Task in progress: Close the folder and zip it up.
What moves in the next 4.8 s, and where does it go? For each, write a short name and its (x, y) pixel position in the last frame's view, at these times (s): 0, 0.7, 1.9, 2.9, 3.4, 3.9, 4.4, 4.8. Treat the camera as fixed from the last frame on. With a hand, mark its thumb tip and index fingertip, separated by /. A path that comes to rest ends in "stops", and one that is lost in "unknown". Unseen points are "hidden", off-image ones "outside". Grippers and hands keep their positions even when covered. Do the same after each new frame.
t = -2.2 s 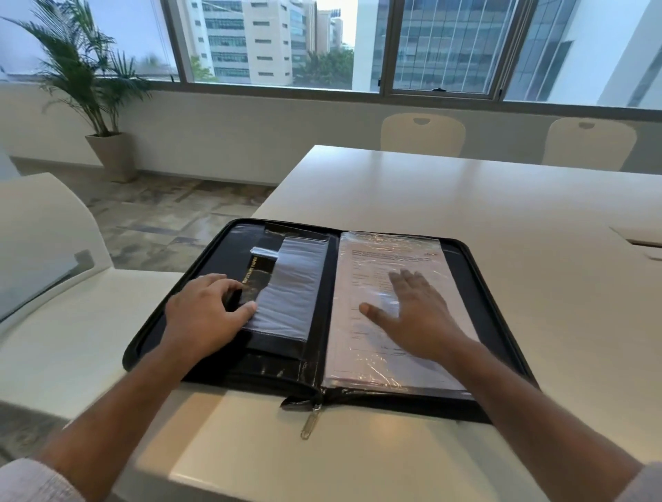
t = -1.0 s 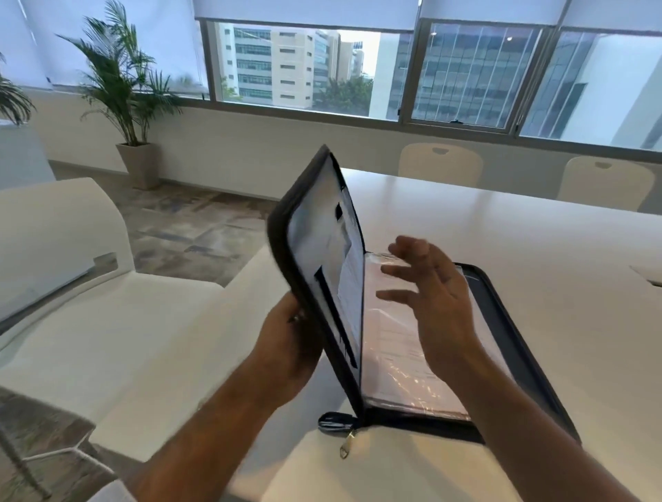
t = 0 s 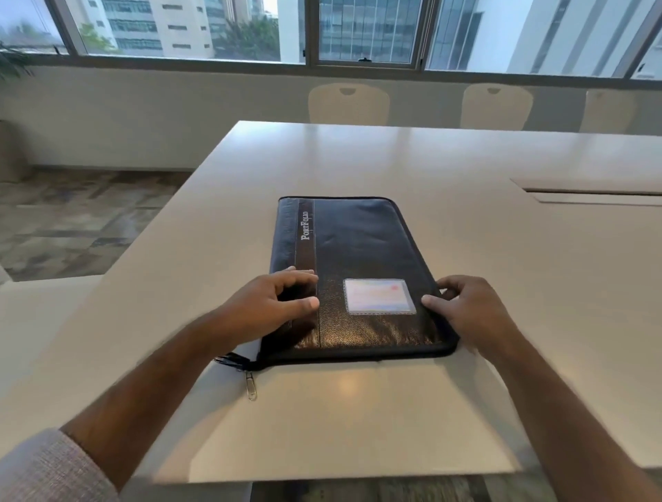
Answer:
left hand: (318, 303)/(323, 280) (242, 370)/(252, 361) (249, 366)/(253, 364) (268, 366)/(269, 364) stops
right hand: (421, 299)/(425, 296) (267, 350)/(291, 365) (291, 365)/(307, 389) (307, 362)/(324, 387) (306, 361)/(321, 384) (310, 359)/(327, 384) (297, 360)/(314, 383) (314, 362)/(330, 388)

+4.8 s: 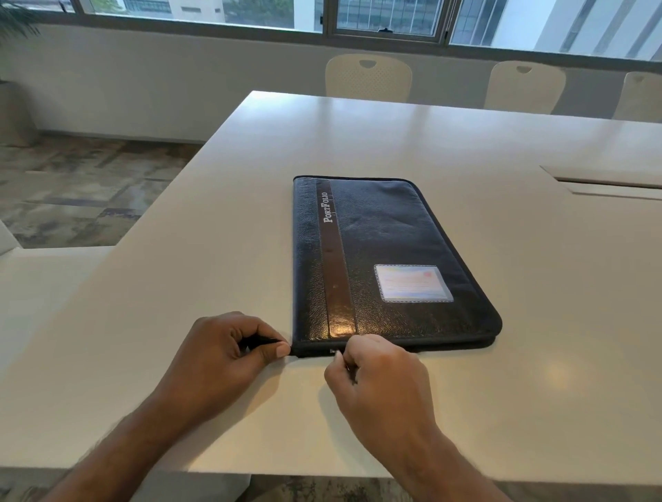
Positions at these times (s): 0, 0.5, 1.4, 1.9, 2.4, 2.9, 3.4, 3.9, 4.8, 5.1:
black zippered portfolio folder: (383, 261) (383, 260) (385, 259) (384, 260) (386, 261) (391, 260) (389, 261) (396, 258) (393, 256) (387, 256)
left hand: (286, 351)/(289, 351) (283, 349)/(286, 348) (281, 345)/(286, 346) (290, 353)/(294, 355) (282, 347)/(286, 345) (353, 338)/(351, 317) (347, 325)/(345, 312) (362, 322)/(360, 312) (352, 332)/(353, 317) (344, 327)/(344, 318)
right hand: (335, 353)/(352, 382) (340, 354)/(360, 382) (381, 349)/(399, 377) (357, 348)/(376, 376) (380, 350)/(405, 378) (382, 349)/(397, 378) (366, 345)/(383, 372) (408, 338)/(426, 369) (357, 348)/(370, 372) (393, 344)/(408, 372)

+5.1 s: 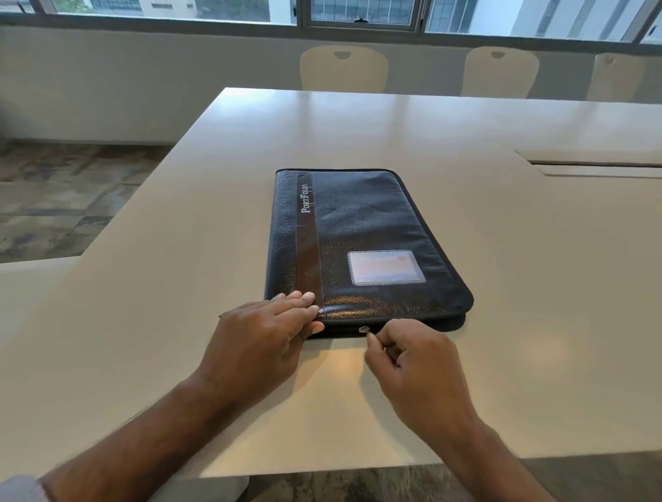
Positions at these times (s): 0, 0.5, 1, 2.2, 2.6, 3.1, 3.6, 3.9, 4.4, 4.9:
black zippered portfolio folder: (357, 247) (359, 249) (364, 246) (356, 262) (355, 262) (350, 265) (354, 269) stops
left hand: (317, 322)/(318, 313) (323, 331)/(321, 320) (415, 322)/(408, 282) (382, 346)/(382, 320) (386, 359)/(385, 332) (400, 253)/(384, 234) (379, 215)/(352, 188) (376, 216)/(353, 188) (377, 219)/(356, 189) (379, 222)/(358, 189)
right hand: (367, 335)/(382, 362) (443, 326)/(455, 350) (446, 326)/(458, 349) (452, 262)/(461, 274) (434, 231)/(442, 238) (440, 235)/(440, 244) (437, 230)/(444, 241) (428, 210)/(437, 219) (413, 184)/(420, 188) (399, 180)/(402, 180)

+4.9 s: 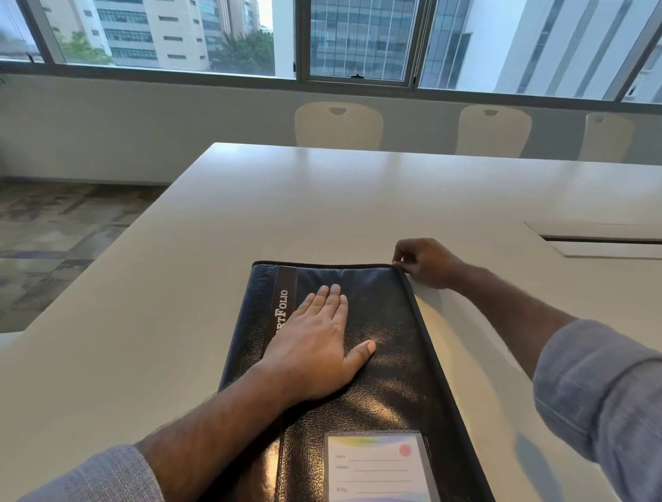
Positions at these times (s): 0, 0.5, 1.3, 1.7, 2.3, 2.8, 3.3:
left hand: (372, 340)/(347, 286) (373, 341)/(347, 285) (364, 277)/(335, 252) (370, 276)/(340, 258) (360, 257)/(344, 260) (342, 255)/(333, 257) (303, 255)/(300, 258)
right hand: (397, 266)/(400, 267) (405, 261)/(412, 266) (390, 256)/(382, 262) (390, 251)/(388, 258) (352, 252)/(345, 254) (361, 260)/(374, 269) (365, 259)/(379, 272)

